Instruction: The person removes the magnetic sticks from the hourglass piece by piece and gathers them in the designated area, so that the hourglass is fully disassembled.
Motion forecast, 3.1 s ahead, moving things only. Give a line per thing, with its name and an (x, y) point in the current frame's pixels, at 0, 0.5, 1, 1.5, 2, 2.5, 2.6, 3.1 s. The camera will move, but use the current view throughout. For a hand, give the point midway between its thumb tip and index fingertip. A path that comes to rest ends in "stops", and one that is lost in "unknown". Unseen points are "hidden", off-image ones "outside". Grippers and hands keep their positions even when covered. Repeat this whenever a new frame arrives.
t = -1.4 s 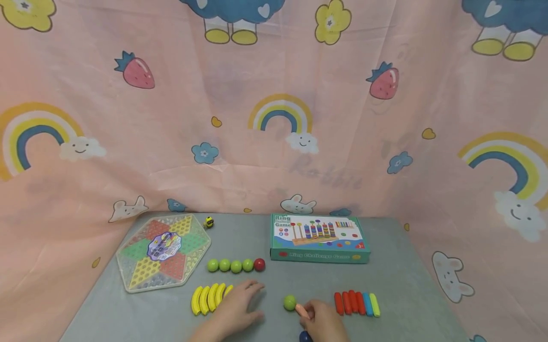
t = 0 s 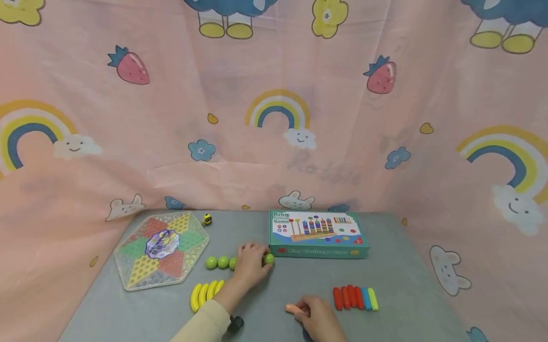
pink curved magnetic stick: (295, 310) (296, 311) (292, 314) (286, 316) (269, 311) (256, 297) (248, 293) hidden
dark blue magnetic ball: (307, 334) (307, 327) (307, 320) (302, 320) (305, 319) (304, 319) (303, 319) hidden
left hand: (279, 257) (287, 264) (301, 314) (290, 318) (286, 311) (269, 297) (262, 292) unknown
right hand: (302, 312) (307, 317) (307, 323) (303, 320) stops

